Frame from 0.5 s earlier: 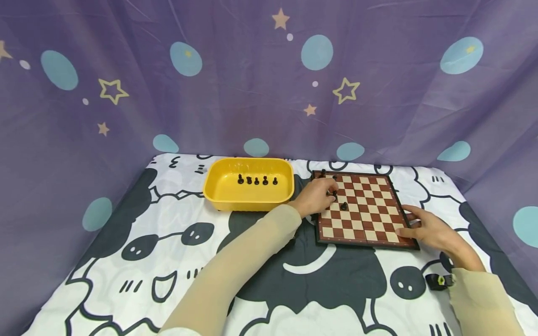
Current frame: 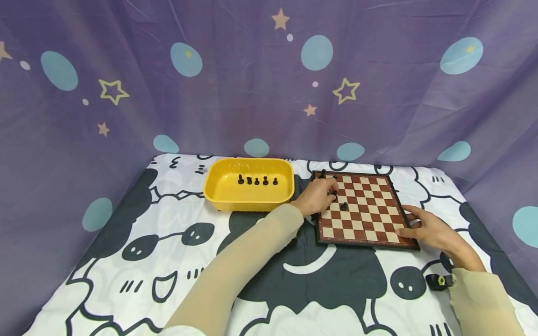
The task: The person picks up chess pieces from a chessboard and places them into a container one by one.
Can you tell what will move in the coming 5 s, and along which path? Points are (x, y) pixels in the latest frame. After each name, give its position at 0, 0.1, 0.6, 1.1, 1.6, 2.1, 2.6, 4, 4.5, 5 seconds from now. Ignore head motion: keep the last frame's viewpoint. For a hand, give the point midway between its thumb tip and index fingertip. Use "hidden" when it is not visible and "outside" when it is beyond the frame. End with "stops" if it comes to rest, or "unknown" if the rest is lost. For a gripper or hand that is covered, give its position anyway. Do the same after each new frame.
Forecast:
tall black chess piece: (334, 196) (333, 196) (334, 196) (331, 195) (317, 197) (299, 193) (287, 189) (275, 188) stops
left hand: (331, 193) (331, 193) (331, 193) (327, 196) (315, 198) (298, 194) (282, 186) (270, 184) stops

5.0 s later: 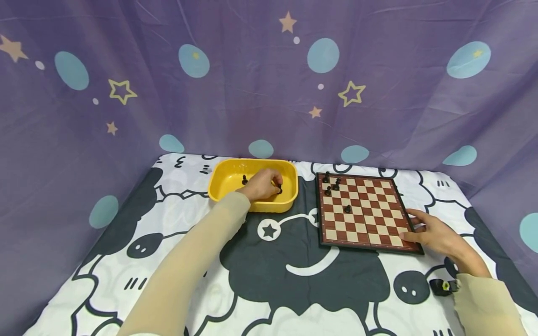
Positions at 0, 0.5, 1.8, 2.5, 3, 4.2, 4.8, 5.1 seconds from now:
left hand: (274, 188) (273, 187) (268, 189) (283, 193) (301, 193) (333, 206) (338, 204) (340, 205)

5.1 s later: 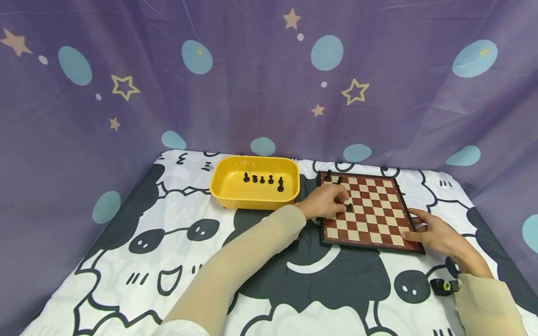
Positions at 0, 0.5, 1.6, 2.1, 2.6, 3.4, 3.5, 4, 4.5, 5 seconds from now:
small black chess pawn: (349, 207) (350, 207) (350, 207) (342, 208) (320, 204) (286, 188) (283, 187) (274, 186) stops
left hand: (341, 204) (345, 206) (347, 206) (337, 208) (317, 205) (282, 188) (278, 187) (269, 187) stops

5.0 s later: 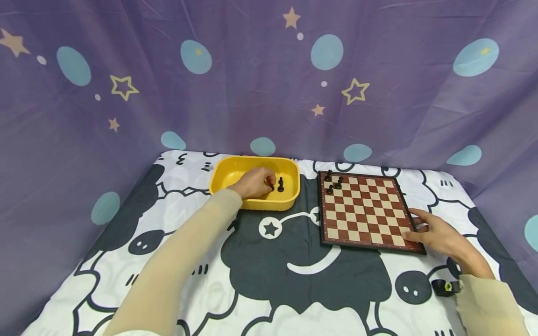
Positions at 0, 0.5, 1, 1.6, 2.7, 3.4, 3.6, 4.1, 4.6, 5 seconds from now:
left hand: (266, 187) (263, 185) (262, 188) (269, 190) (310, 198) (323, 189) (324, 189) stops

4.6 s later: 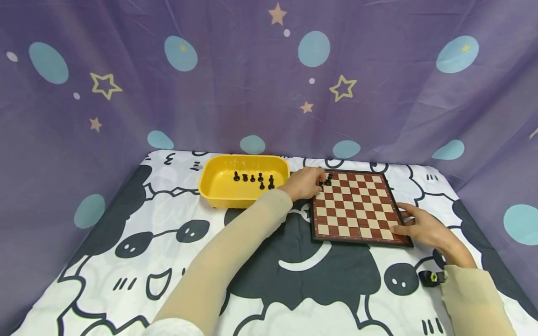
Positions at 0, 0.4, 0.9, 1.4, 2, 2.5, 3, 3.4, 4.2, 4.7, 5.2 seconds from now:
black chess piece: (321, 187) (321, 186) (322, 186) (322, 185) (304, 183) (269, 179) (252, 180) (252, 184) stops
left hand: (317, 185) (316, 184) (317, 184) (317, 185) (301, 185) (264, 179) (248, 180) (246, 183) (247, 184) (247, 183) (243, 182)

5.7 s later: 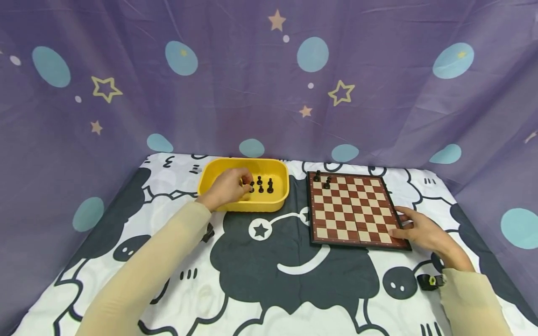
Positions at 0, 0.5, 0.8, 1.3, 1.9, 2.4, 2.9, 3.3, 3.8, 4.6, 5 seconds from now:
left hand: (245, 185) (261, 190) (273, 190) (289, 187) (305, 181) (309, 178) (312, 176) stops

